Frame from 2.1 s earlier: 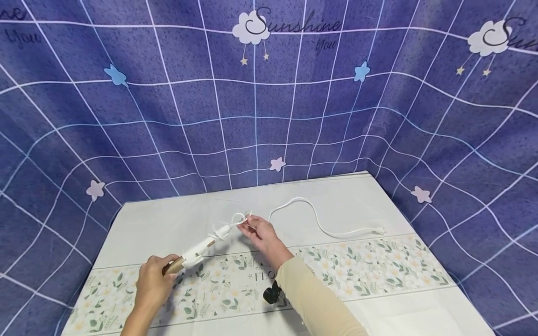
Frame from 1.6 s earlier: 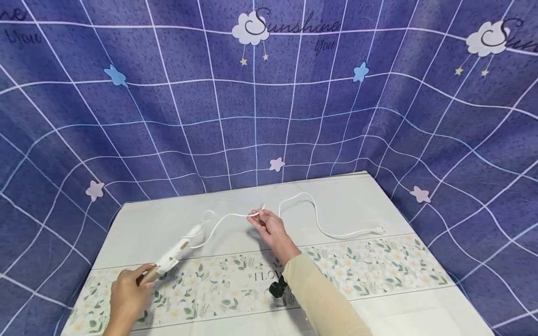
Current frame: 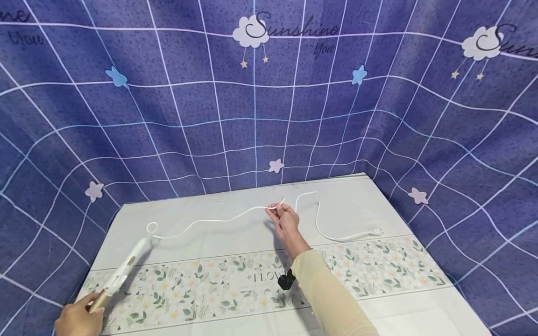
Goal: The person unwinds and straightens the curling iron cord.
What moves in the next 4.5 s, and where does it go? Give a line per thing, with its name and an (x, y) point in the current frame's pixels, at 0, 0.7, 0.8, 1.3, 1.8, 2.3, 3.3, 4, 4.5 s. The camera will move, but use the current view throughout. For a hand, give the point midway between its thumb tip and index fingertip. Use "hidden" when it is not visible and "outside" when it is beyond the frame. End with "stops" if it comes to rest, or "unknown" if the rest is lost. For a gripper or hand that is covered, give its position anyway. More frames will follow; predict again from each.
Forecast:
white and gold curling iron: (120, 274) (113, 278) (112, 279) (112, 278) (110, 279) (112, 277) (117, 273) (120, 274) (128, 277)
white curling iron power cord: (276, 207) (273, 209) (272, 211) (267, 215) (262, 222) (262, 234) (257, 253) stops
left hand: (91, 303) (81, 312) (82, 313) (81, 309) (80, 310) (84, 308) (91, 301) (94, 301) (98, 303)
right hand: (271, 204) (269, 206) (268, 207) (261, 212) (267, 206) (258, 202) (208, 233) (191, 245) (195, 232)

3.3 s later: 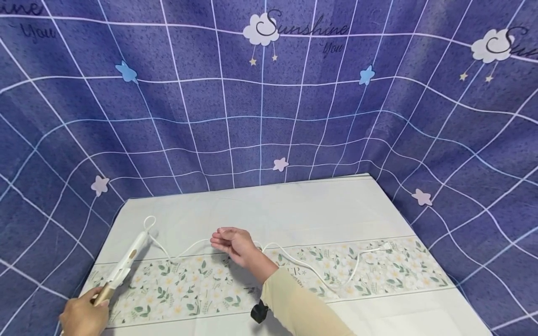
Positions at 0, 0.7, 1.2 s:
right hand: (213, 230) (196, 241) (200, 228)

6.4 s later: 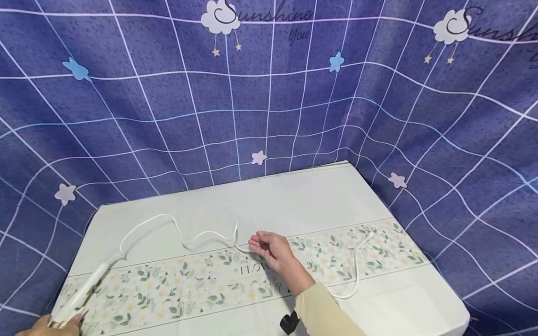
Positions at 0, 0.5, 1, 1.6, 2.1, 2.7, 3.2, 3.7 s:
white curling iron power cord: (236, 238) (236, 238) (238, 232) (245, 219) (250, 206) (257, 201) (260, 190) (260, 195)
right hand: (253, 234) (251, 252) (260, 241) (270, 221) (284, 209) (301, 199) (306, 182) (302, 190)

